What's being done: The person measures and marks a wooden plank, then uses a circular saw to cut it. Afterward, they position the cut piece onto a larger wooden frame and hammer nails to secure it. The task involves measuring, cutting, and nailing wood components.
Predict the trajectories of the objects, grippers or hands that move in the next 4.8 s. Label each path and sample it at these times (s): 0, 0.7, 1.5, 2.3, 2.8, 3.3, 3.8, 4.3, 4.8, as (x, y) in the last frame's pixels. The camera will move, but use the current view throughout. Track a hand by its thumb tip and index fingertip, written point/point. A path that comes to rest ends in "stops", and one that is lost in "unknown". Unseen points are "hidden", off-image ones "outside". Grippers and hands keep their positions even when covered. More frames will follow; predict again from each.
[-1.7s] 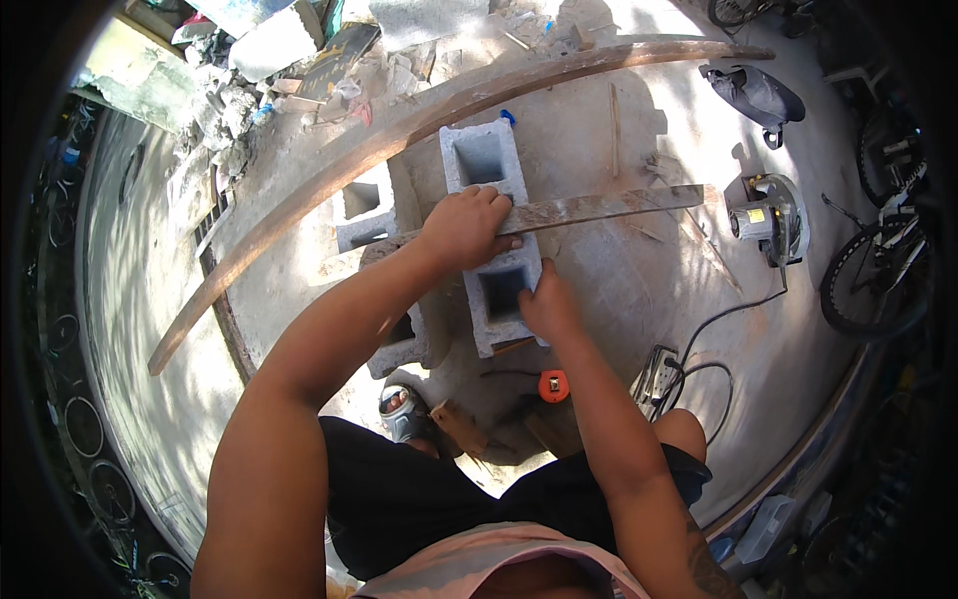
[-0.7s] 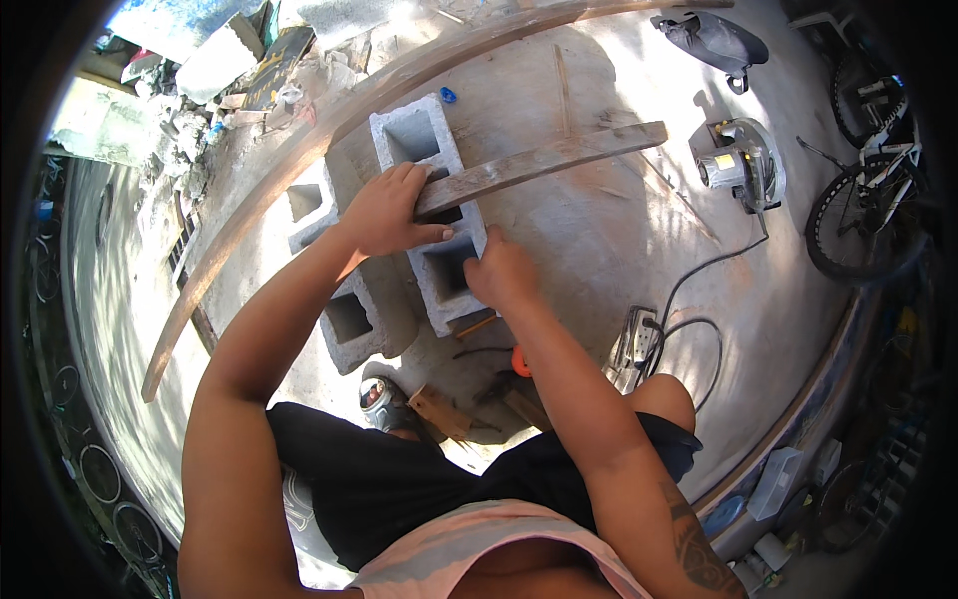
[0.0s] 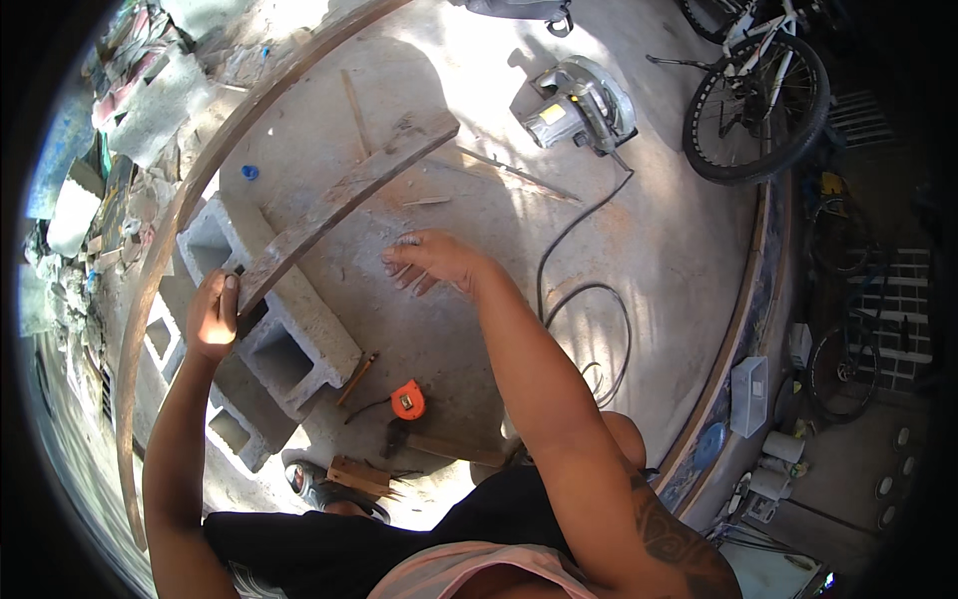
wooden plank: (284, 252) (268, 232) (229, 277) (184, 291) (184, 291) (184, 291) (255, 277) (266, 267) (276, 260)
circular saw: (578, 108) (587, 128) (531, 346) outside outside outside outside (448, 592) (469, 576)
left hand: (230, 278)/(229, 288) (237, 283)/(235, 286) (254, 269)/(249, 268) outside outside (185, 423)/(154, 361) (226, 361)/(211, 334) (230, 364)/(212, 342) (244, 355)/(221, 318)
right hand: (393, 246)/(400, 256) (584, 146)/(608, 127) (597, 344)/(580, 316) outside outside outside outside outside outside

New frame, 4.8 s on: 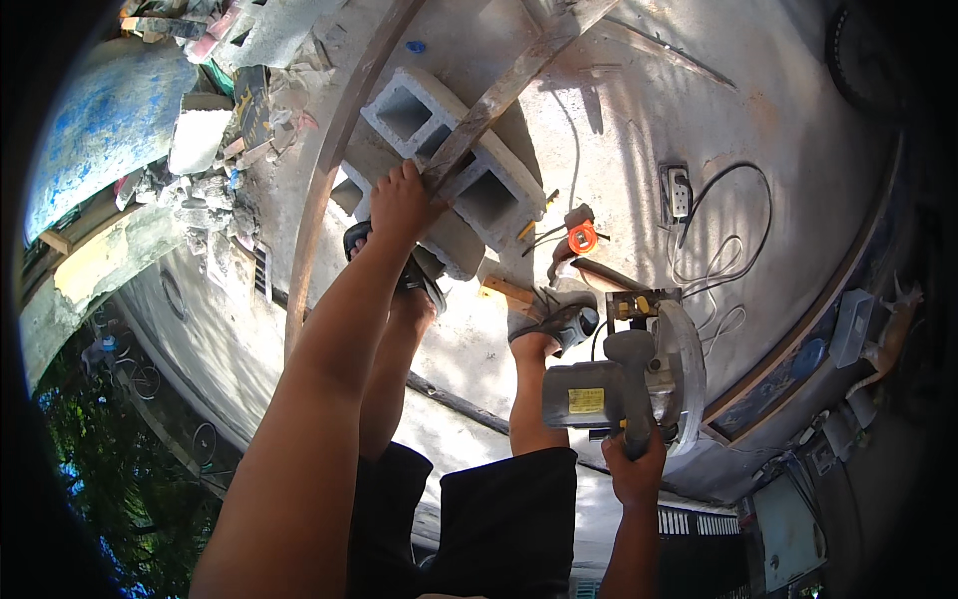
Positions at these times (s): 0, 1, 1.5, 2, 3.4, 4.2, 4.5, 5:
wooden plank: (476, 121) (547, 101) stops
circular saw: (629, 382) (573, 334) (549, 300) (488, 186) (497, 176) (501, 183) stops
left hand: (438, 203)/(413, 175) (588, 367)/(607, 288) (495, 326)/(561, 282) (431, 121)/(486, 111) (443, 117)/(495, 106) stops
right hand: (606, 444)/(625, 417) (463, 392)/(489, 341) (444, 354)/(466, 306) (401, 239)/(409, 214) (398, 213)/(410, 198) (398, 201)/(404, 204) stops

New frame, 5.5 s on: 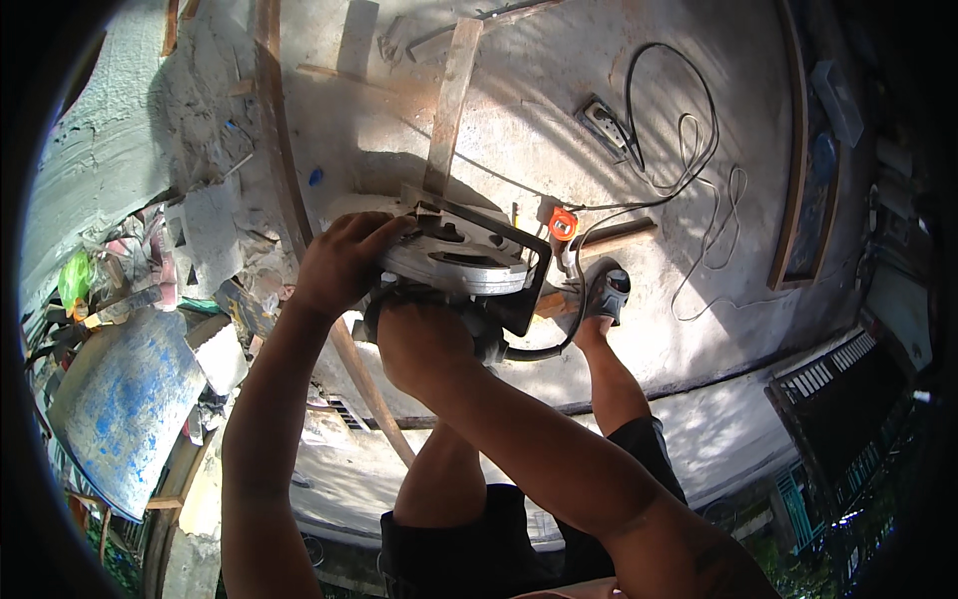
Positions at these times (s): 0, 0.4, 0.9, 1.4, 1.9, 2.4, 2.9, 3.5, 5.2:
short cut piece of wood: hidden hidden hidden hidden hidden (408, 100) (445, 119) (443, 100) (568, 422)
circular saw: (454, 267) (457, 265) (458, 264) (461, 264) (467, 263) (470, 251) (615, 247) (576, 228) (493, 142)
left hand: (377, 251)/(407, 217) (383, 252)/(411, 217) (388, 251)/(412, 218) (392, 253)/(419, 220) (399, 257)/(428, 222) (384, 289)/(378, 220) (431, 185)/(409, 183) (451, 152)/(423, 132) (525, 488)/(478, 461)
right hand: (396, 335)/(399, 329) (403, 337)/(409, 326) (406, 336)/(409, 330) (405, 340)/(417, 327) (414, 336)/(426, 313) (442, 326)/(447, 281) (613, 300)/(622, 271) (570, 282)/(582, 246) (646, 319)/(645, 309)

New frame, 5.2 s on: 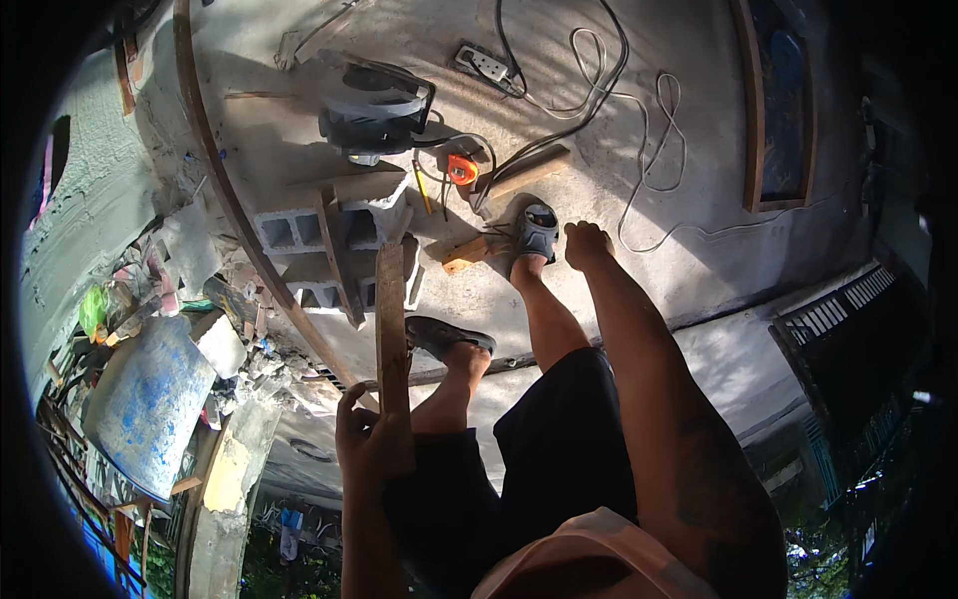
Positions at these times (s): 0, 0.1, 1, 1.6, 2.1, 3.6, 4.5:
short cut piece of wood: (392, 344) (421, 344) (460, 381) (490, 390) (450, 440) (409, 362) hidden
wooden-handled claw hammer: (519, 172) (519, 172) (519, 172) (551, 308) (506, 302) (820, 304) hidden
left hand: (387, 415)/(359, 390) (421, 406)/(389, 383) (487, 456)/(475, 434) (474, 424)/(479, 417) (441, 462)/(447, 460) (419, 408)/(384, 385) unknown
right hand: (575, 249)/(576, 239) (561, 247)/(563, 235) (542, 175)/(540, 162) (560, 327)/(556, 315) (532, 346)/(519, 343) (785, 347)/(792, 328) (850, 189)/(849, 197)

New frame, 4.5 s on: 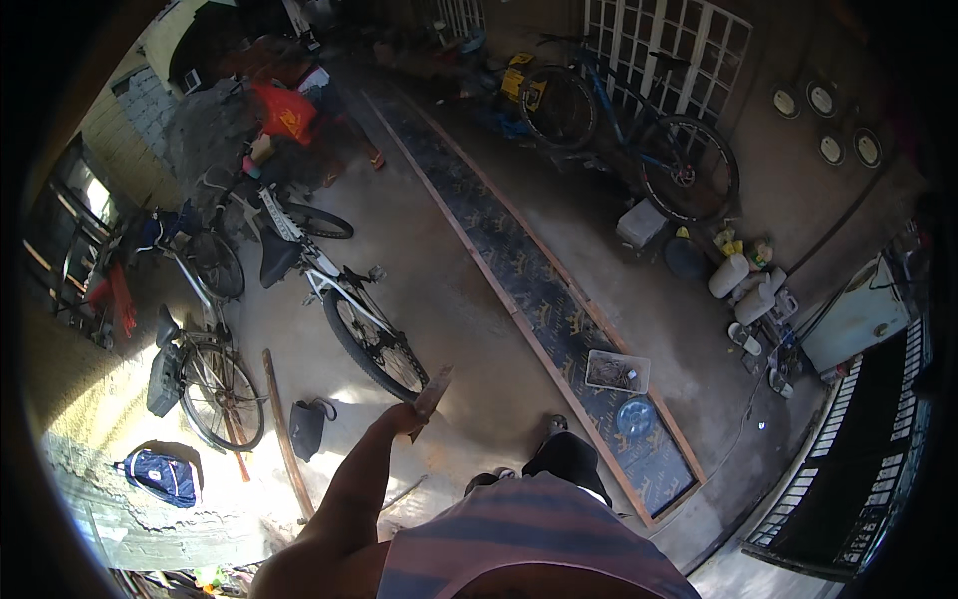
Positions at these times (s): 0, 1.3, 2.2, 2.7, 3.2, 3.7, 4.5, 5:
short cut piece of wood: (430, 398) (381, 229) (383, 186) (390, 176) (402, 176) (431, 180) (443, 176) (459, 167)
wooden-handled claw hammer: hidden hidden hidden hidden (474, 190) (450, 228) (420, 208) (421, 199)
left hand: (433, 423)/(421, 422) (373, 201)/(369, 212) (374, 156)/(369, 163) (380, 145)/(373, 158) (391, 141)/(386, 153) (408, 149)/(404, 154) (425, 146)/(426, 147) (422, 138)/(417, 146)
right hand: (622, 536)/(626, 538) (518, 271)/(522, 272) (458, 204)/(460, 209) (459, 190)/(462, 195) (461, 196)/(462, 202) (431, 224)/(428, 232) (394, 199)/(397, 203) (402, 191)/(399, 193)

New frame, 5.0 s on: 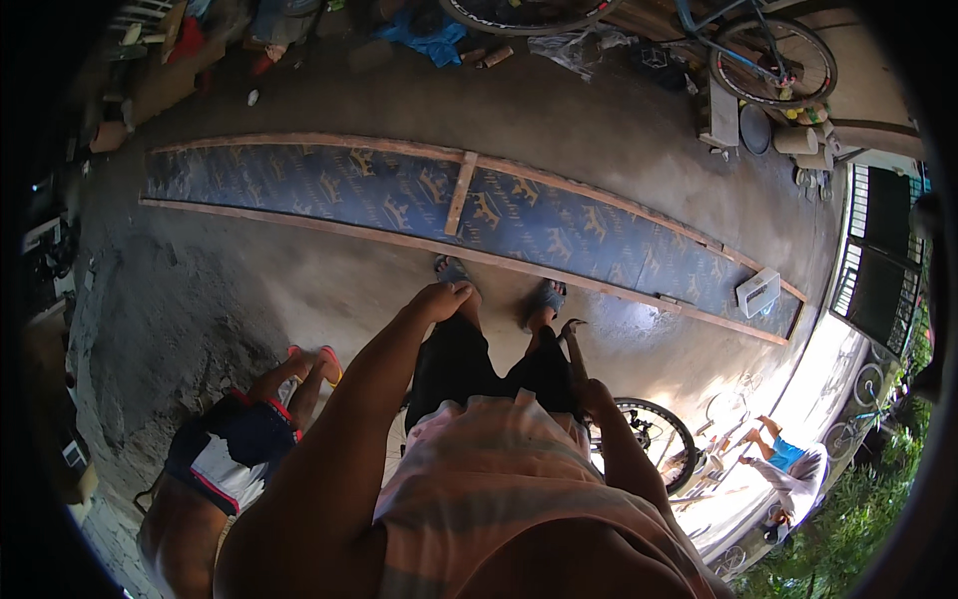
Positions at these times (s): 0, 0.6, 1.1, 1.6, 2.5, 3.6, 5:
wooden-handled claw hammer: (576, 356) (598, 369) (637, 397) (631, 422) (726, 420) (751, 327) (752, 315)
left hand: (471, 290)/(450, 290) (357, 317)/(346, 316) (540, 274)/(535, 291) (684, 296)/(679, 278) (715, 327)/(713, 315) (743, 406)/(739, 398) (751, 396)/(747, 393)
right hand: (571, 390)/(571, 396) (589, 398)/(587, 402) (627, 419)/(623, 423) (621, 433)/(611, 437) (724, 432)/(717, 435) (753, 343)/(758, 339) (742, 279)/(740, 283)

